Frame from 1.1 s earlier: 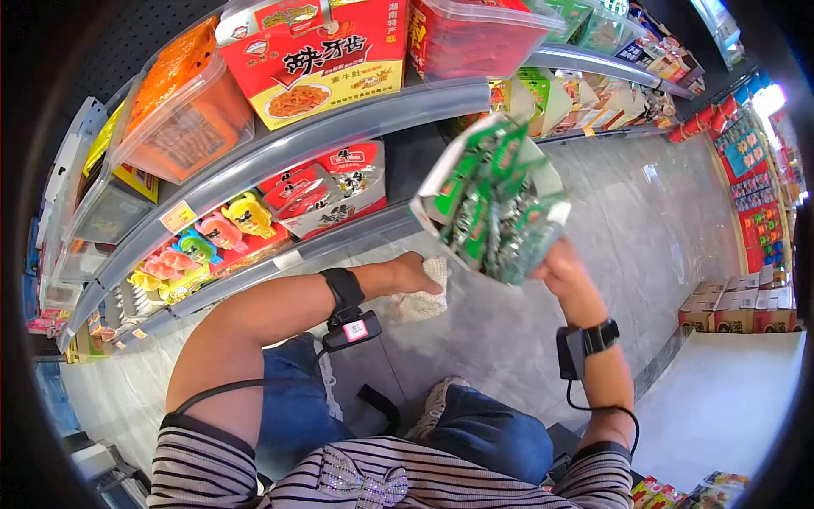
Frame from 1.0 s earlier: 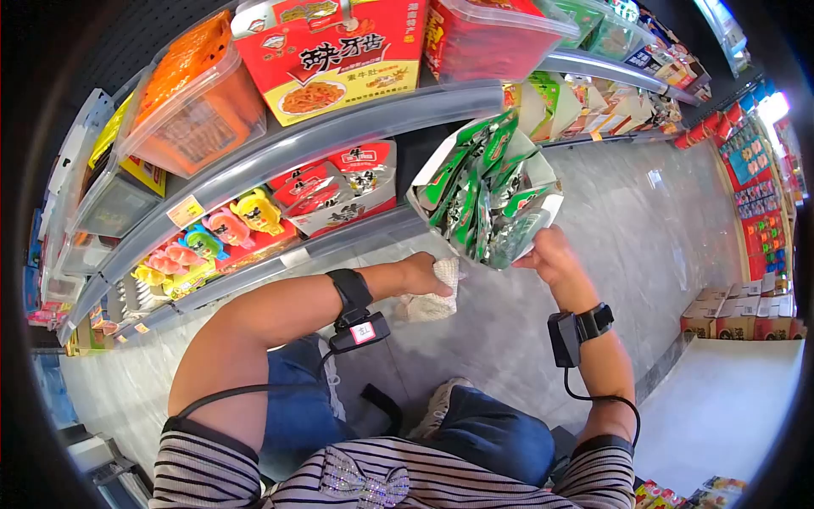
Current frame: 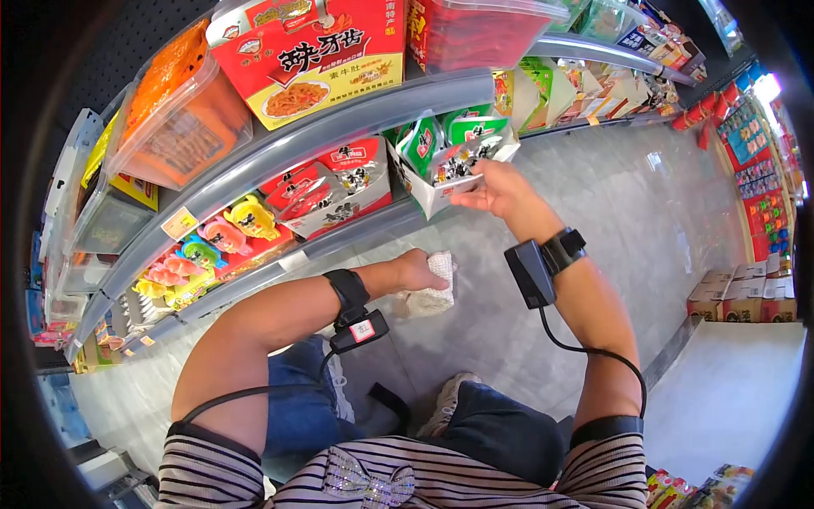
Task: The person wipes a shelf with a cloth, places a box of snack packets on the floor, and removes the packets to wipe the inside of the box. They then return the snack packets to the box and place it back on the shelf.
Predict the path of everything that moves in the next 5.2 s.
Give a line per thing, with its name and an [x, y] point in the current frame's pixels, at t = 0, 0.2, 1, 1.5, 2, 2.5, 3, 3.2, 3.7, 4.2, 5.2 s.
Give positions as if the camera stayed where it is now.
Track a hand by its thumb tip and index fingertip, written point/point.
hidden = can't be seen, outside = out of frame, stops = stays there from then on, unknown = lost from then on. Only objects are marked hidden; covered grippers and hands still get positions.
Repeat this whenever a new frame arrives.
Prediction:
white box of green snack packets: [450, 159] [450, 150] [449, 148] [451, 150] [442, 146] [438, 142] [445, 139] [444, 142] [441, 144] stops
white cloth: [431, 286] [428, 289] [357, 238] [344, 236] [350, 240] [351, 239] [354, 239] [354, 240] [353, 240] [361, 246] [415, 222]
left hand: [446, 288]/[436, 276] [443, 287]/[431, 277] [348, 207]/[342, 197] [335, 203]/[326, 194] [344, 212]/[337, 199] [348, 209]/[340, 197] [347, 214]/[339, 199] [347, 214]/[339, 200] [348, 213]/[340, 198] [361, 212]/[350, 207] [340, 256]/[338, 249]
right hand: [474, 166]/[464, 168] [470, 151]/[461, 151] [474, 149]/[464, 149] [480, 156]/[469, 154] [448, 148]/[439, 149] [444, 144]/[439, 158] [435, 165]/[440, 149] [431, 167]/[434, 153] [430, 181]/[433, 171] [461, 170]/[451, 169] [414, 205]/[412, 213]

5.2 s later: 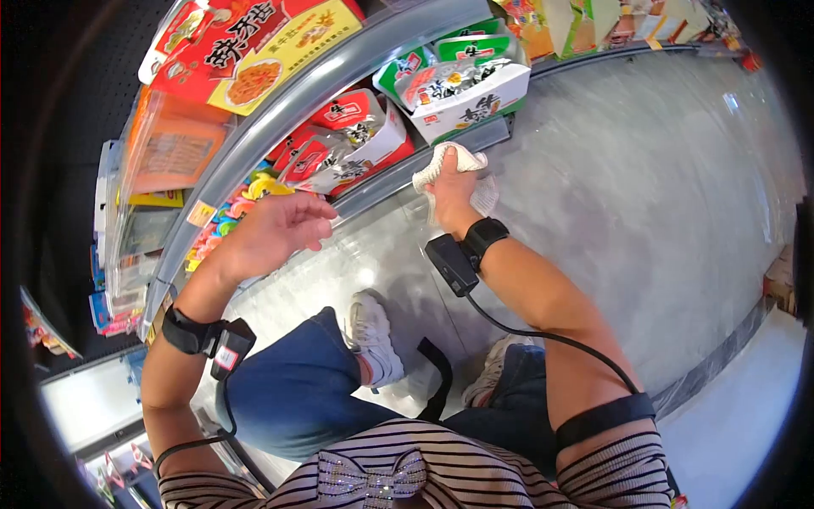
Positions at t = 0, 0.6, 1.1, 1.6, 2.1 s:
white cloth: [452, 168] [452, 189] [450, 179] [356, 226] [422, 188]
left hand: [330, 226]/[335, 217] [424, 265]/[433, 257] [430, 276]/[439, 273] [432, 248]/[442, 246] [406, 252]/[415, 251]
right hand: [447, 149]/[449, 158] [471, 141]/[469, 145] [463, 154]/[465, 156] [367, 215]/[368, 213] [421, 172]/[427, 164]

